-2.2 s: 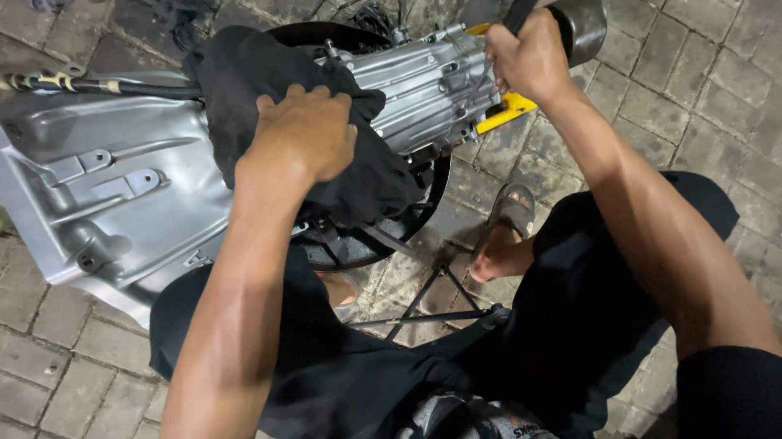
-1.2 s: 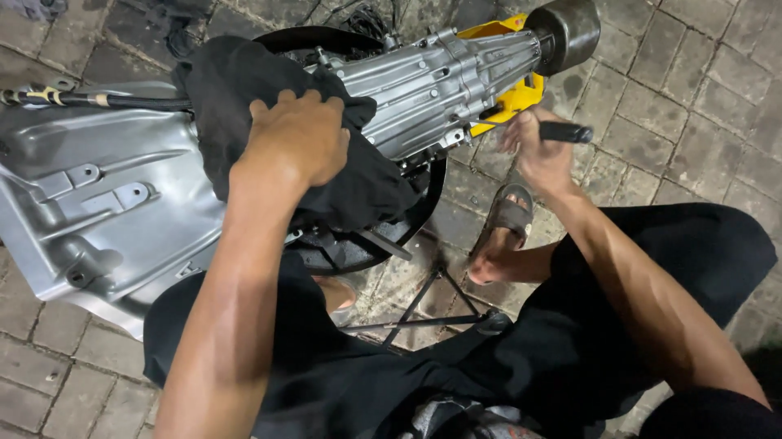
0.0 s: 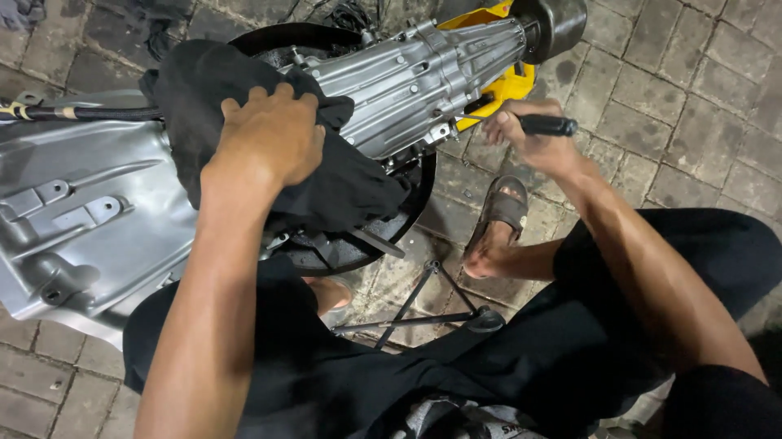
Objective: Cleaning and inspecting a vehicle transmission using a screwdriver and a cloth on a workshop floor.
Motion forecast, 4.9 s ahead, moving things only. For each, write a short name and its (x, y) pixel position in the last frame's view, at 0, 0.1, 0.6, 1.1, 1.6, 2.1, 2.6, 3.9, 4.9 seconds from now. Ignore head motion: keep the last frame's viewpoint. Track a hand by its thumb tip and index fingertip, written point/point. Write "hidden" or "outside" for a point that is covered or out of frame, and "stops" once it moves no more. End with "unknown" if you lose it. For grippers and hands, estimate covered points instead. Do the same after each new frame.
black-handled screwdriver: (522, 123) (520, 118) (515, 138) (525, 137) (506, 99) (506, 143) (500, 156) (503, 129) (510, 113)
right hand: (500, 110)/(492, 137) (494, 105)/(489, 133) (494, 118)/(483, 141) (511, 119)/(488, 131) (458, 101)/(458, 104) (446, 120)/(447, 115) (449, 117)/(446, 113) (442, 116)/(441, 116) (443, 109)/(442, 116)

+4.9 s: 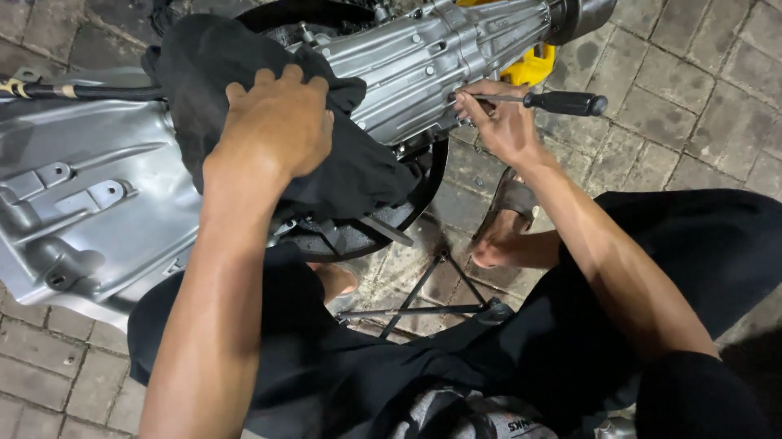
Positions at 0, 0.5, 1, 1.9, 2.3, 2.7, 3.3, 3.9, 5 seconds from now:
black-handled screwdriver: (529, 100) (532, 88) (532, 86) (533, 94) (527, 96) (516, 115) (527, 119) (577, 91) (539, 130)
right hand: (458, 95)/(456, 101) (462, 90)/(455, 99) (460, 95)/(453, 102) (462, 91)/(454, 96) (455, 92)/(451, 99) (455, 98)/(452, 100) (457, 95)/(451, 109) (484, 126)/(482, 119) (485, 109)/(477, 108)

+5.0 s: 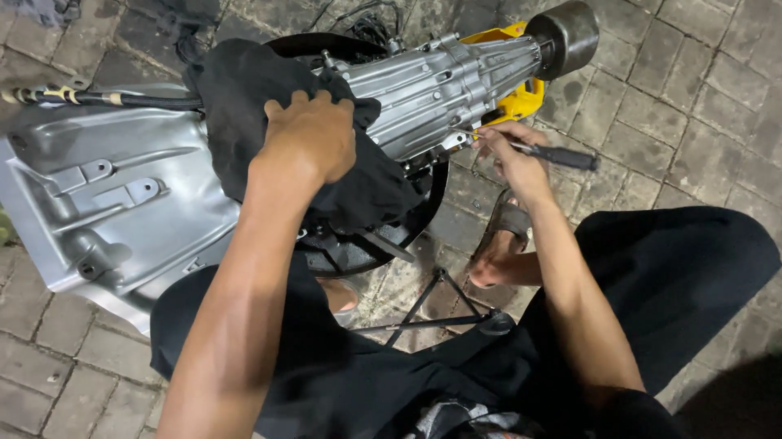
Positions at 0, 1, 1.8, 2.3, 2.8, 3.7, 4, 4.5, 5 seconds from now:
black-handled screwdriver: (535, 150) (509, 132) (518, 124) (506, 75) (523, 57) (535, 71) (502, 85) (503, 74) (493, 75)
left hand: (340, 137)/(341, 116) (324, 144)/(338, 121) (319, 149)/(341, 120) (324, 149)/(344, 119) (322, 140)/(342, 121) (341, 131)/(342, 118) (325, 139)/(341, 120) (324, 139)/(340, 120) (335, 131)/(340, 118)
right hand: (487, 131)/(479, 130) (468, 124)/(465, 131) (468, 121)/(461, 123) (457, 110)/(462, 116) (466, 103)/(467, 111) (475, 102)/(475, 112) (462, 116)/(460, 118) stops

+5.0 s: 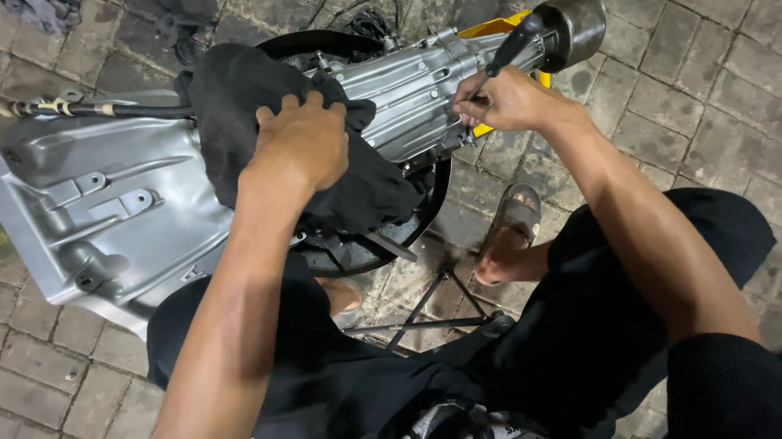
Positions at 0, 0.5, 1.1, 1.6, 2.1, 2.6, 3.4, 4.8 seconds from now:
black-handled screwdriver: (492, 69) (493, 64) (503, 72) (516, 77) (509, 72) (529, 65) (529, 137) (531, 135)

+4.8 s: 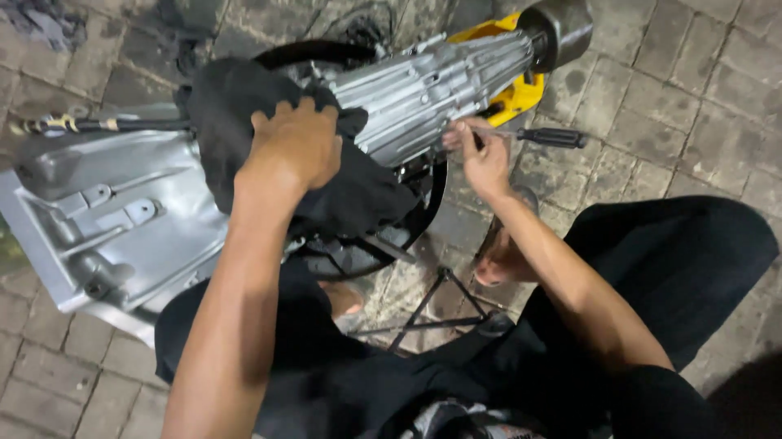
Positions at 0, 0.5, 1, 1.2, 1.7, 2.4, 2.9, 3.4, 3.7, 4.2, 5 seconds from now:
black-handled screwdriver: (522, 134) (515, 128) (447, 117) (436, 123) (471, 60) (479, 44) (418, 58) (426, 87) (423, 96) (400, 128) (433, 65)
left hand: (325, 142)/(328, 117) (327, 141)/(328, 121) (317, 156)/(334, 126) (316, 158)/(334, 127) (312, 160)/(333, 133) (322, 162)/(338, 130) (372, 107)/(344, 51) (343, 75)/(345, 67) (321, 150)/(340, 145) (323, 152)/(344, 137) (314, 154)/(339, 132)
right hand: (461, 123)/(449, 127) (455, 117)/(449, 120) (451, 121)/(466, 126) (436, 133)/(468, 140) (445, 113)/(455, 123) (468, 72)/(471, 67) (432, 85)/(427, 91) (426, 107)/(435, 125) (423, 117)/(444, 113) (416, 134)/(430, 123) (432, 87)/(442, 101)

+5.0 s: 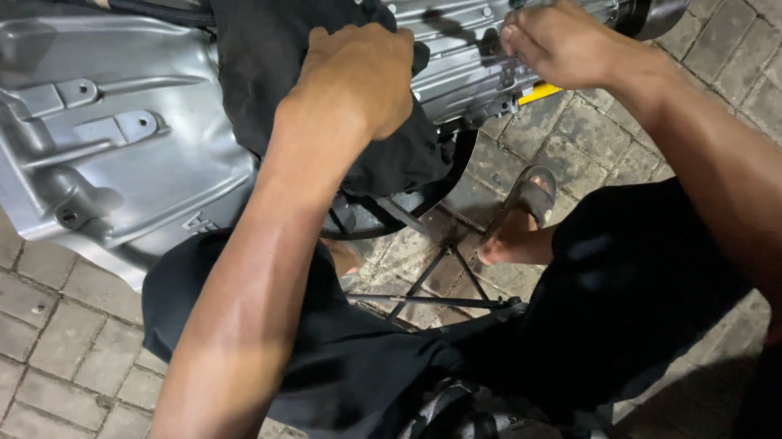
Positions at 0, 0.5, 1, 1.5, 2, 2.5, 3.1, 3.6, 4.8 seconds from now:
black-handled screwdriver: (516, 7) (576, 20) (588, 33) (645, 9) outside (581, 48) (502, 30) outside (553, 76)
left hand: (364, 90)/(394, 69) (367, 87)/(394, 64) (365, 83)/(394, 61) (525, 98)/(510, 91) (467, 76)/(461, 82) (424, 21)/(362, 59) (418, 56)/(385, 64) (409, 58)/(380, 56) (439, 79)/(407, 73)
right hand: (508, 35)/(512, 55) (558, 24)/(545, 52) (557, 52)/(547, 82) (618, 22)/(601, 39) (683, 3)/(665, 10) (556, 64)/(543, 74) (504, 58)/(525, 86) (543, 28)/(535, 54) (532, 93)/(531, 100)

